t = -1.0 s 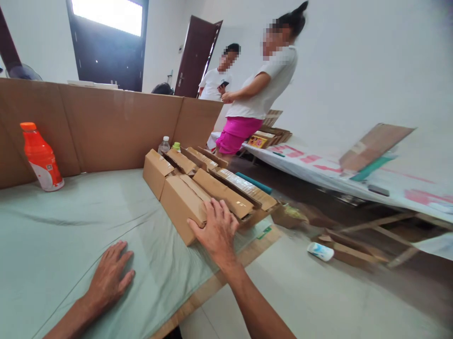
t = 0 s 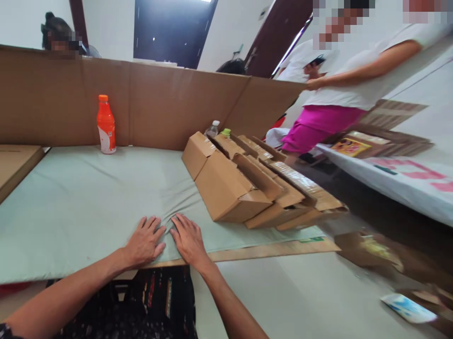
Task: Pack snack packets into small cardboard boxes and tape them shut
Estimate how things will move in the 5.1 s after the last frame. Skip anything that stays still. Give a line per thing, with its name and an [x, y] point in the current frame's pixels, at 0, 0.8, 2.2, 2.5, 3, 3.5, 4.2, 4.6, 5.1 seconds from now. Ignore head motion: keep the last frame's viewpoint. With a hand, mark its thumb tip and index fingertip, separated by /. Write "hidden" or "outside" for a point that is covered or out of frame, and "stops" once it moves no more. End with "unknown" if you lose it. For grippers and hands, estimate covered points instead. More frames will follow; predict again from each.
long cardboard box: [228, 188] [228, 188] [228, 188] [228, 188] [228, 188] [228, 188] [228, 188] [219, 187] [129, 213]
left hand: [163, 245]/[165, 229] [90, 238]/[89, 226] unknown
right hand: [173, 230]/[169, 219] [177, 240]/[174, 229] [172, 241]/[175, 230] [172, 242]/[175, 230] [171, 244]/[174, 233] [176, 246]/[175, 234] [247, 218]/[263, 203] [226, 195]/[224, 199] [162, 229]/[149, 208]

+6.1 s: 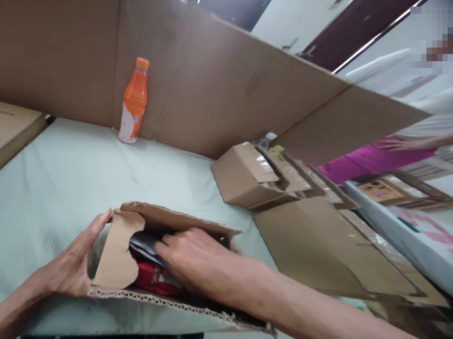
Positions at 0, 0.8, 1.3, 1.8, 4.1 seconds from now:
long cardboard box: [173, 264] [162, 227] [154, 223] [156, 223] [43, 100]
small cardboard box: [244, 175] [244, 175] [244, 175] [244, 175] [222, 193]
white packet with brown squares: [147, 247] [171, 158] [159, 143] stops
red snack packet: [154, 279] [146, 237] [141, 234] [229, 126] [187, 151]
left hand: [108, 289]/[99, 212] [107, 260]/[89, 202] [110, 256]/[90, 196] [112, 257]/[91, 195] [98, 217]/[82, 172]
right hand: [168, 259]/[164, 255] [180, 147]/[189, 152] [153, 227]/[140, 214] [238, 143]/[223, 142] [247, 195]/[240, 197]

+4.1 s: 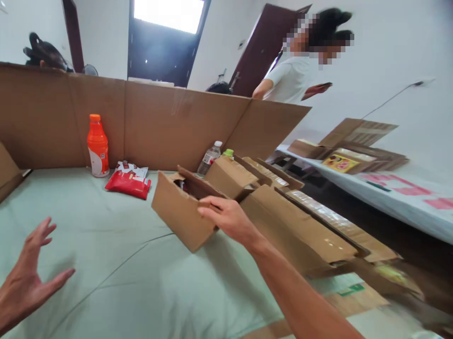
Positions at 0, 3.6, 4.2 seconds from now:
brown cardboard box: [294, 231] [232, 246] [155, 304]
left hand: [70, 258]/[50, 219] [84, 278]/[66, 235] outside/[88, 250]
right hand: [198, 206]/[196, 208] [245, 246]/[237, 244] [180, 324]/[150, 288]

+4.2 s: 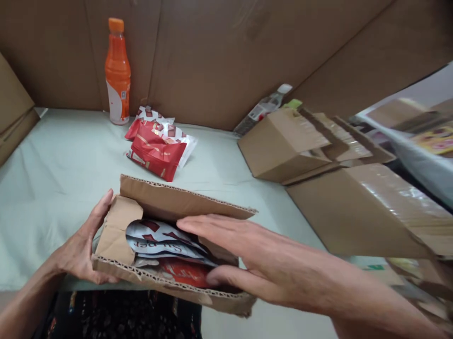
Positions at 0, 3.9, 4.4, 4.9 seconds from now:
brown cardboard box: [173, 245] [34, 119] [31, 108] [31, 108]
small cardboard box with printed flap: [283, 146] [283, 146] [283, 146] [273, 140]
white packet with brown squares: [164, 241] [167, 119] stops
orange and clear snack packet: [180, 272] [154, 129] stops
left hand: [110, 285]/[107, 193] [38, 132]/outside unknown
right hand: [202, 266]/[171, 233] [183, 188]/[180, 187] [235, 160]/[233, 150] [295, 135]/[293, 132]

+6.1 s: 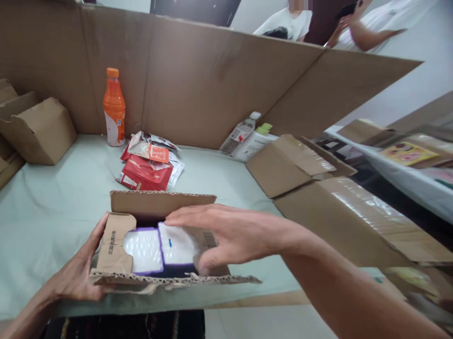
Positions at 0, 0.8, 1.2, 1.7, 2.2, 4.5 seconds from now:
small cardboard box with printed flap: [163, 245] [160, 245] [163, 240] [165, 246] [163, 250] outside
purple tissue pack: [178, 247] [168, 231] [172, 138] [141, 136] stops
purple tissue pack: [143, 251] [137, 235] [138, 232] [136, 231] [136, 240] [153, 159]
left hand: [118, 283]/[101, 212] [123, 276]/[106, 206] [121, 281]/[104, 210] [121, 282]/[106, 209] [117, 278]/[107, 211] [16, 220]/outside
right hand: [188, 261]/[160, 233] [183, 243]/[155, 231] [184, 126]/[185, 129] [177, 139]/[175, 142] [148, 255]/[134, 237] [142, 238]/[139, 237]

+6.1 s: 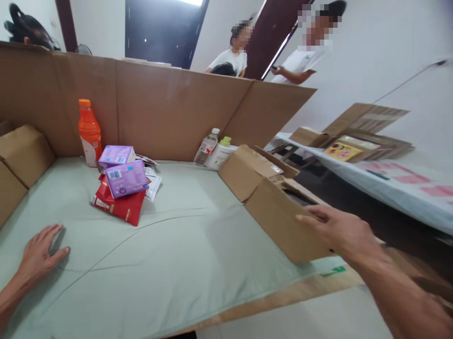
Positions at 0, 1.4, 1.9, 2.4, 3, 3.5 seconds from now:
long cardboard box with clear tape: [290, 218] [141, 287] [145, 290] [148, 274] [149, 263] [139, 291]
white packet with brown squares: hidden [163, 276] [158, 268] [201, 166] [162, 184] [162, 184]
red printed snack bag: hidden [154, 305] [158, 309] [156, 292] [155, 287] [145, 283]
left hand: [64, 238]/[63, 228] [112, 326]/[116, 238] [115, 326]/[116, 240] [113, 332]/[117, 243] [111, 330]/[116, 244] [119, 329]/[120, 242]
right hand: [292, 211]/[303, 220] [174, 282]/[154, 259] [177, 265]/[174, 281] [173, 188]/[175, 180] [168, 179]/[167, 180] [156, 299]/[154, 291]

